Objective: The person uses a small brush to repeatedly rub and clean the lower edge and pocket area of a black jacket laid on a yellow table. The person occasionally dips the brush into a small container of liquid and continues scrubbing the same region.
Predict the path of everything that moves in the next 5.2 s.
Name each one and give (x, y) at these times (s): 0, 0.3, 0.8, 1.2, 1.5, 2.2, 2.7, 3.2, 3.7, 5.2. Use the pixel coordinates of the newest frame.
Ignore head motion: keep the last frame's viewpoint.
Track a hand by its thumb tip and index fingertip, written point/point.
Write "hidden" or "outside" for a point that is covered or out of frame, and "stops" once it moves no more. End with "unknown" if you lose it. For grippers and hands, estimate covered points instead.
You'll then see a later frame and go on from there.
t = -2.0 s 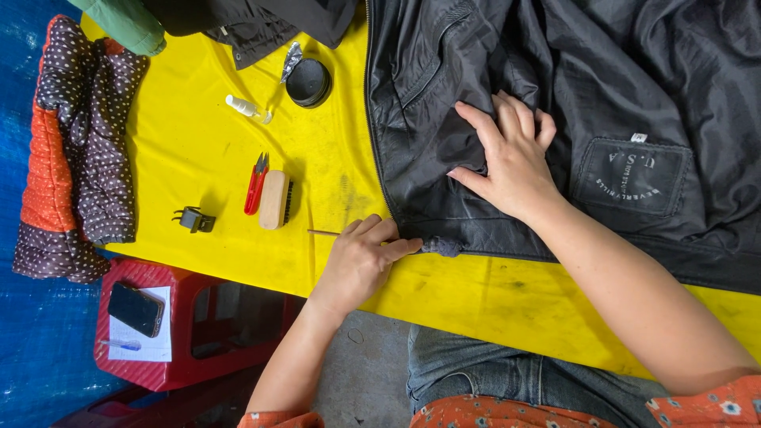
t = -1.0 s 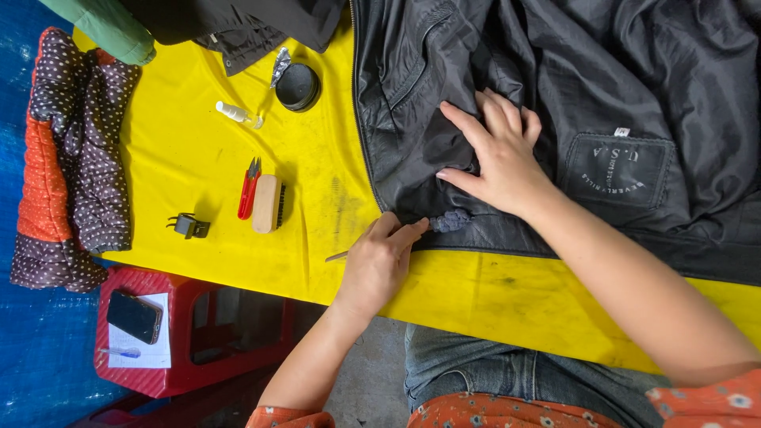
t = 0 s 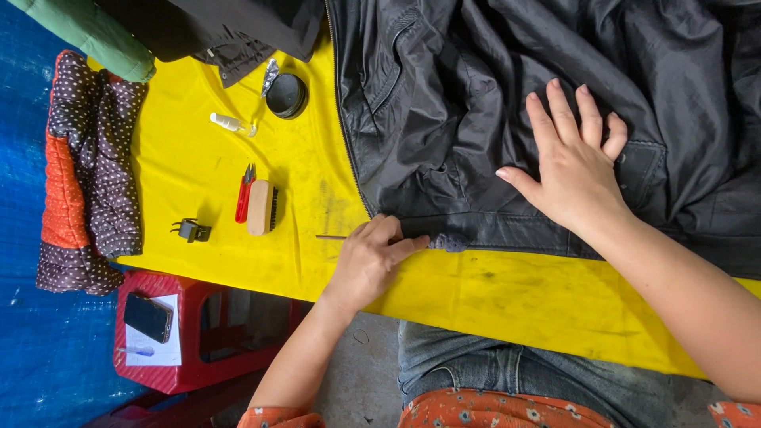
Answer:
small dauber brush with blue-gray cloth head and thin handle: (444, 243) (446, 210) (466, 242) (473, 247) (474, 221) (489, 216) (497, 241) (501, 223) (517, 227) (544, 230)
left hand: (402, 242)/(426, 233) (410, 227)/(426, 206) (416, 239)/(447, 233) (427, 241)/(453, 236) (430, 234)/(457, 215) (437, 235)/(471, 213) (446, 241)/(481, 227) (451, 241)/(483, 216) (469, 235)/(498, 228) (504, 237)/(527, 227)
right hand: (499, 170)/(534, 98) (499, 169)/(533, 98) (497, 173)/(530, 100) (495, 173)/(527, 102) (495, 173)/(525, 102) (493, 174)/(523, 103) (493, 176)/(522, 104) (494, 175)/(522, 106) (506, 168)/(526, 109) (519, 148)/(532, 101)

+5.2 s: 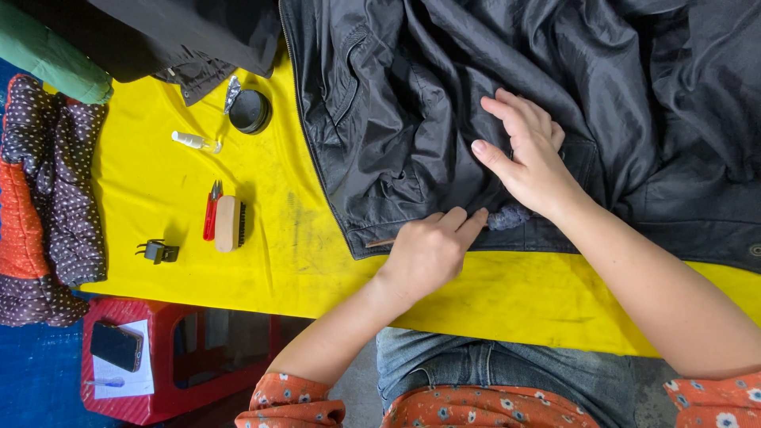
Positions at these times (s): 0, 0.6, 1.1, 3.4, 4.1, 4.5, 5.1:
small dauber brush with blue-gray cloth head and thin handle: (502, 220) (514, 223) (490, 263) (373, 249) (379, 248) (382, 265) (352, 222)
left hand: (466, 229)/(487, 218) (474, 226)/(494, 219) (450, 260)/(466, 257) (353, 264)/(357, 241) (357, 264)/(363, 244) (367, 274)/(371, 258) (348, 243)/(338, 221)
right hand: (475, 145)/(484, 102) (474, 143)/(483, 100) (480, 142)/(486, 99) (690, 318)/(725, 302) (703, 313)/(712, 311) (719, 304)/(727, 295) (710, 304)/(720, 302)

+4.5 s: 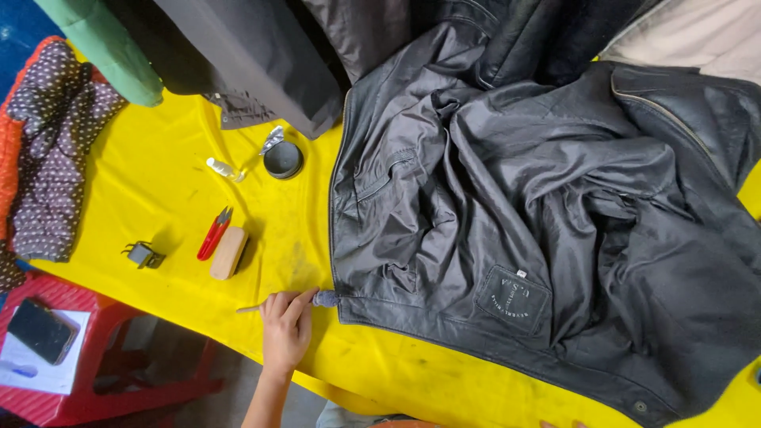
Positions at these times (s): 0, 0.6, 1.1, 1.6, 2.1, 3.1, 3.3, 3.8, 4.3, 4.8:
small dauber brush with blue-gray cloth head and thin handle: (325, 298) (311, 255) (272, 144) (281, 151) (354, 301) (368, 290) (373, 303) (382, 280) (392, 288) (402, 280)
left hand: (309, 303)/(317, 290) (302, 273)/(299, 252) (250, 170)/(258, 159) (263, 176)/(270, 174) (321, 304)/(336, 300) (339, 294)/(349, 293) (341, 297)/(355, 296) (355, 288)/(365, 284) (368, 286)/(378, 285) (372, 288)/(387, 284)
right hand: (567, 398)/(573, 392) (564, 396)/(569, 396) (566, 394)/(568, 395) (570, 404)/(573, 403) (495, 354)/(490, 349) (476, 343)/(462, 299) stops

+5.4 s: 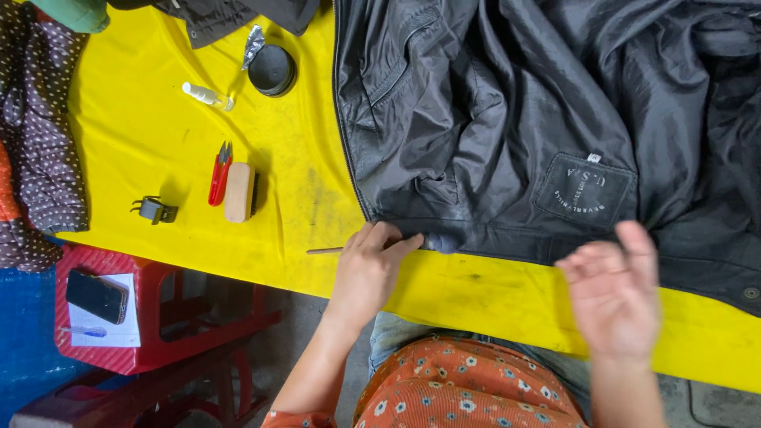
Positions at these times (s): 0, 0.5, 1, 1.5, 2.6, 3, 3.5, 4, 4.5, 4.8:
small dauber brush with blue-gray cloth head and thin handle: (438, 241) (442, 232) (458, 228) (498, 247) (527, 262) (525, 236) (484, 235) (527, 246) (480, 223) (473, 241)
left hand: (397, 245)/(415, 230) (405, 250)/(421, 233) (428, 248)/(441, 234) (461, 251)/(477, 238) (482, 262)/(506, 251) (485, 249)/(501, 232) (446, 253)/(466, 239) (479, 256)/(500, 247) (447, 239)/(461, 228) (433, 259)/(456, 249)
right hand: (615, 280)/(620, 226) (687, 273)/(678, 229) (680, 272)/(670, 230) (680, 272)/(669, 230) (679, 272)/(667, 229) (682, 272)/(669, 231) (550, 264)/(552, 221) (536, 265)/(578, 190) (544, 262)/(570, 196) (512, 266)/(534, 185)

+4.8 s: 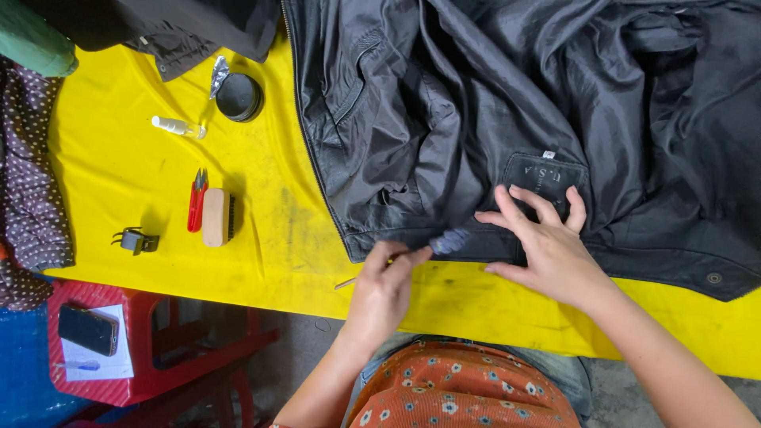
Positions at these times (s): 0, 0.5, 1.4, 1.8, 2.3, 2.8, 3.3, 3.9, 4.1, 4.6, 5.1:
small dauber brush with blue-gray cloth head and thin handle: (445, 244) (451, 228) (404, 231) (438, 228) (441, 226) (480, 243) (475, 245) (457, 235) (447, 227) (399, 247) (414, 225)
left hand: (407, 264)/(428, 253) (414, 249)/(431, 236) (386, 259)/(391, 248) (410, 258)/(422, 245) (413, 254)/(425, 240) (448, 274)/(463, 252) (446, 278)/(462, 256) (427, 273)/(442, 247) (420, 258)/(434, 234) (371, 284)/(385, 256) (385, 258)/(401, 242)
right hand: (486, 265)/(498, 185) (479, 261)/(505, 176) (465, 248)/(448, 206) (458, 263)/(465, 177) (458, 264)/(462, 176) (508, 203)/(492, 171) (509, 202)/(493, 175) (506, 202)/(491, 174) (504, 204)/(491, 174) (448, 205)/(420, 186) (450, 197)/(418, 162)

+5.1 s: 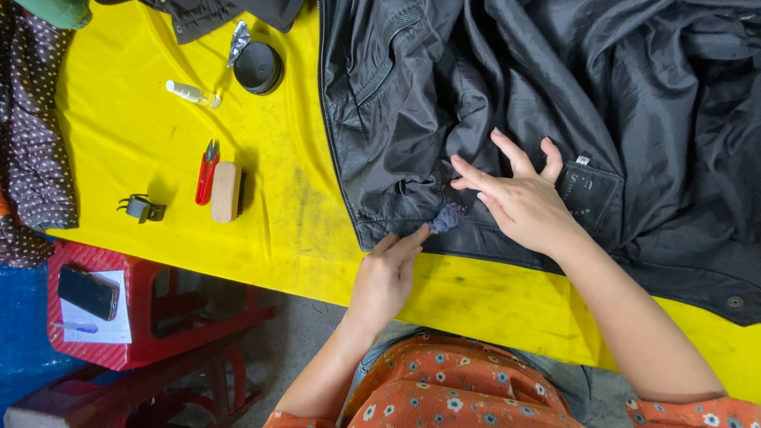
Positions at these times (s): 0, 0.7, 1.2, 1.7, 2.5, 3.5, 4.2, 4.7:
small dauber brush with blue-gray cloth head and thin handle: (444, 221) (410, 234) (382, 236) (398, 247) (381, 242) (352, 240) (393, 247) (400, 245)
left hand: (409, 253)/(427, 238) (381, 271)/(394, 250) (356, 274)/(367, 250) (367, 286)/(381, 259) (345, 279)/(362, 252) (331, 278)/(337, 252) (363, 296)/(374, 260) (364, 298)/(380, 255)
right hand: (483, 195)/(454, 155) (471, 202)/(458, 153) (414, 210)/(420, 114) (388, 215)/(391, 113) (382, 201)/(383, 119) (380, 200)/(384, 121) (383, 202)/(388, 122) (384, 202)/(390, 121)

